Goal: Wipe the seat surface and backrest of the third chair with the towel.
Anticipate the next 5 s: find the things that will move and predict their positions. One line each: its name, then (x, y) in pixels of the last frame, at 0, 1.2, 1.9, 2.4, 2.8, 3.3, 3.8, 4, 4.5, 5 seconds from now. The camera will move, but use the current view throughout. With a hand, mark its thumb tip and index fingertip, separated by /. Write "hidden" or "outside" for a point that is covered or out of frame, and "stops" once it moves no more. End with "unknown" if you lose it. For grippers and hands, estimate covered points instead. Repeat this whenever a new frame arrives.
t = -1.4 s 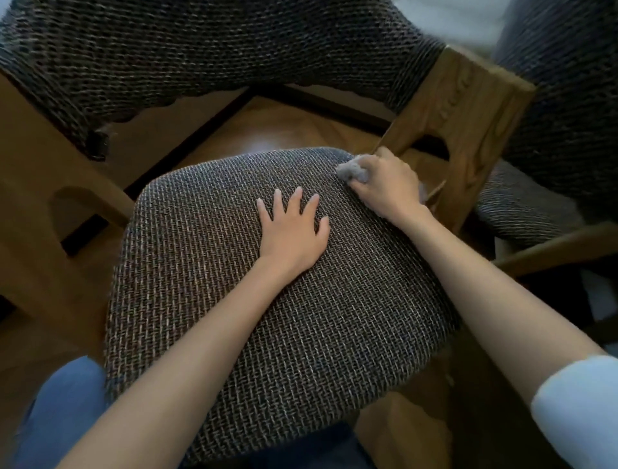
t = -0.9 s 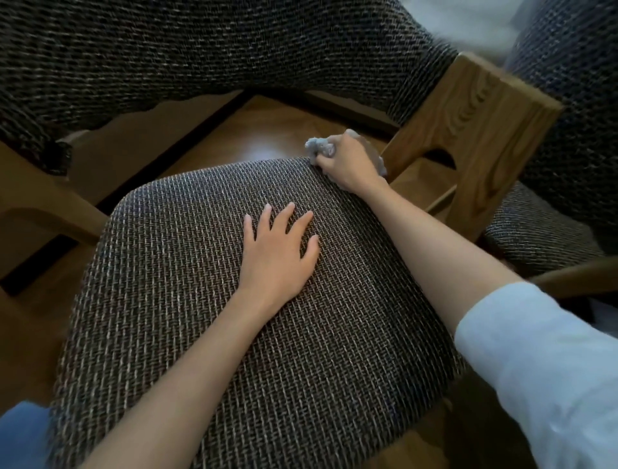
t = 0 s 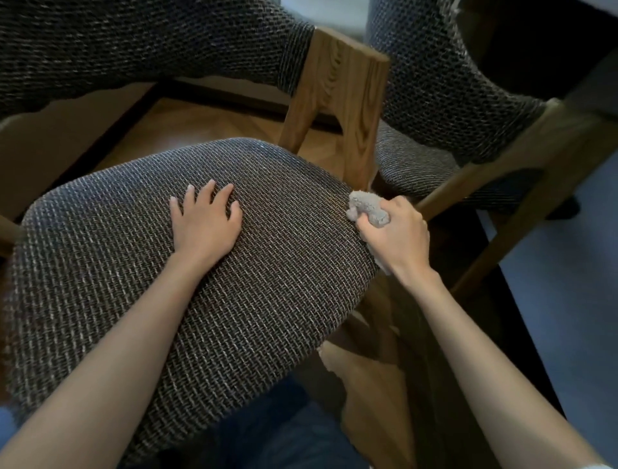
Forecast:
gray fluffy towel: (372, 218) (256, 170) (336, 258) (324, 270) (301, 275) (253, 169) (246, 209) (259, 281) (243, 204) (201, 162)
left hand: (236, 200)/(227, 181) (210, 193)/(212, 178) (211, 196)/(213, 181) (215, 200)/(214, 182) (216, 201)/(215, 184) (206, 202)/(204, 185) (193, 206)/(194, 190) (194, 207)/(193, 191) (166, 227)/(166, 210) (151, 228)/(152, 209)
right hand: (360, 212)/(367, 215) (237, 178)/(257, 175) (322, 265)/(324, 256) (306, 274)/(315, 275) (280, 280)/(290, 275) (223, 161)/(241, 167) (222, 215)/(242, 221) (240, 291)/(271, 293) (202, 191)/(230, 198) (161, 155)/(180, 159)

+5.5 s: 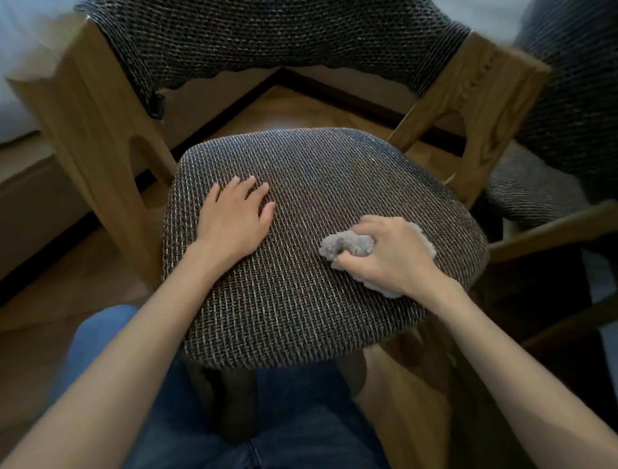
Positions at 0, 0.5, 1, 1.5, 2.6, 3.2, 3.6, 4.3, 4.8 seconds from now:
gray fluffy towel: (367, 251) (289, 322) (405, 295) (248, 311) (352, 302) (220, 229) (217, 219) (218, 153) (215, 139)
left hand: (272, 199)/(265, 178) (232, 239)/(238, 221) (217, 246)/(231, 229) (174, 281)/(163, 250) (180, 260)/(179, 233) (126, 239)/(81, 206) (121, 228)/(105, 197) (120, 218)/(94, 183) (127, 218)/(105, 189)
right hand: (335, 250)/(361, 262) (245, 338)/(245, 312) (382, 295)/(386, 282) (196, 347)/(194, 317) (312, 332)/(307, 308) (177, 226)/(183, 205) (183, 231)/(189, 213) (185, 144)/(195, 140) (171, 148)/(181, 146)

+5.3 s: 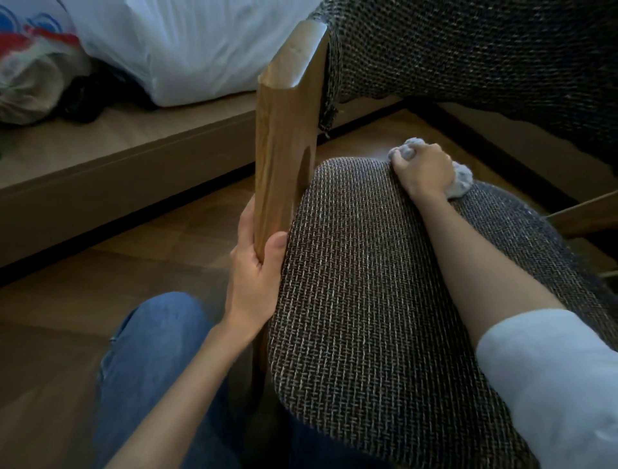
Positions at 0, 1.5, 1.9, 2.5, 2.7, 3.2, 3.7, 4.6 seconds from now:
gray fluffy towel: (430, 169) (462, 340) (493, 353) outside (510, 461) outside (510, 290) outside
left hand: (283, 234)/(268, 198) (317, 257)/(251, 196) (409, 306)/(414, 247) (440, 302)/(439, 265) (440, 303)/(440, 266) (440, 304)/(441, 267) (426, 261)/(426, 235) (417, 172)/(422, 164)
right hand: (399, 149)/(409, 149) (437, 348)/(436, 325) (456, 337)/(455, 323) (589, 426)/(590, 409) (455, 451)/(464, 425) (607, 395)/(610, 378) (485, 254)/(487, 244) outside

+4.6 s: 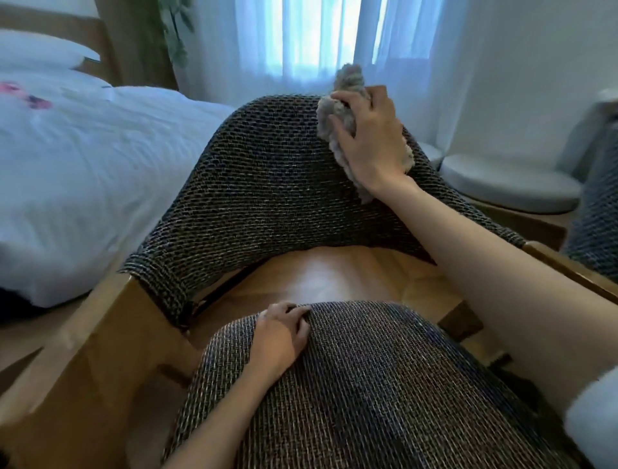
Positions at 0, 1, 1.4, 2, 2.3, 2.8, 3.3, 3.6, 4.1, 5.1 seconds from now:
gray fluffy towel: (355, 131) (304, 158) (301, 189) (290, 235) (241, 168) (239, 216) (237, 247) (208, 250) (314, 158) (345, 209)
left hand: (306, 316)/(311, 303) (299, 309)/(301, 302) (285, 315)/(285, 300) (274, 315)/(272, 302) (269, 318)/(267, 307) (252, 321)/(249, 309) (251, 326)/(250, 313) (253, 324)/(252, 319) (302, 317)/(305, 307) (313, 306)/(312, 301)
right hand: (334, 113)/(339, 92) (280, 163)/(283, 152) (285, 196)/(285, 188) (272, 248)/(273, 235) (221, 160)/(224, 147) (230, 220)/(228, 202) (233, 250)/(236, 234) (192, 259)/(201, 245) (311, 147)/(312, 132) (327, 214)/(328, 203)

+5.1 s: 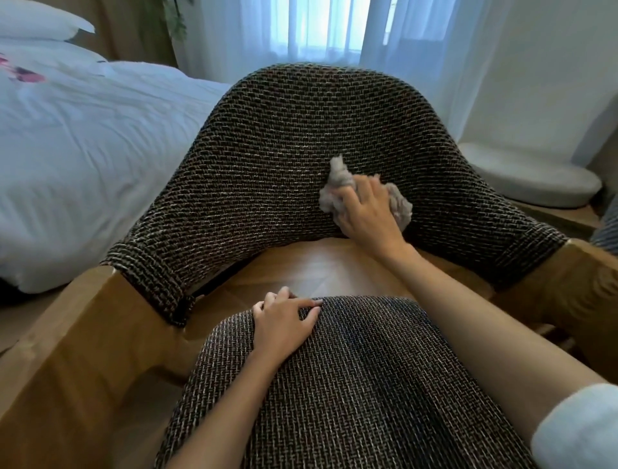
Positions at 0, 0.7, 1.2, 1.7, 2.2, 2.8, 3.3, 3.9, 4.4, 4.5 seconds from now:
gray fluffy towel: (359, 198) (384, 207) (414, 215) (436, 241) (481, 254) (482, 311) (581, 303) (609, 353) (464, 364) (408, 331)
left hand: (320, 303)/(319, 297) (319, 304)/(319, 297) (318, 304)/(319, 296) (317, 312)/(321, 295) (320, 321)/(323, 298) (336, 354)/(338, 324) (363, 376)/(360, 341) (366, 392)/(364, 355) (329, 436)/(343, 398) (304, 426)/(319, 389)
right hand: (339, 203)/(341, 191) (362, 213)/(367, 205) (399, 226)/(403, 215) (426, 256)/(424, 239) (469, 283)/(473, 267) (469, 328)/(479, 326) (563, 314)/(575, 303) (599, 360)/(606, 354) (448, 359)/(442, 331) (391, 331)/(387, 300)

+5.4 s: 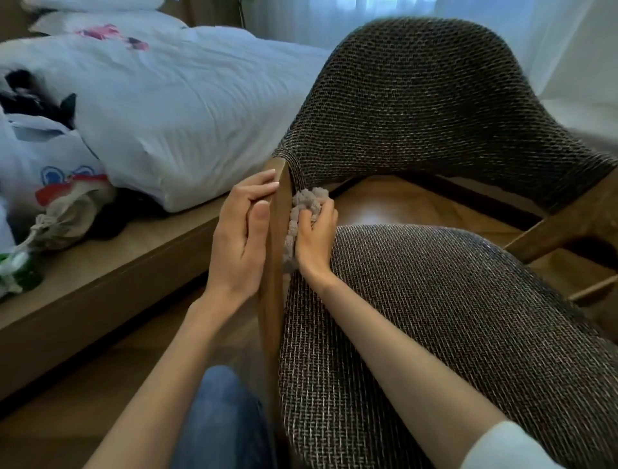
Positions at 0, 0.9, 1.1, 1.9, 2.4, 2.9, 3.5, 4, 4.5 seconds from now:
gray fluffy towel: (304, 218) (276, 251) (298, 313) (411, 299) (451, 274) outside outside outside (521, 43)
left hand: (263, 194)/(278, 184) (248, 205)/(269, 190) (246, 205)/(266, 185) (359, 306)/(358, 290) (369, 241)/(380, 210) outside outside outside (472, 6)/(496, 6)
right hand: (305, 210)/(306, 207) (279, 230)/(286, 224) (289, 294)/(294, 288) (412, 289)/(417, 279) (444, 237)/(443, 234) outside outside outside (554, 23)/(574, 36)

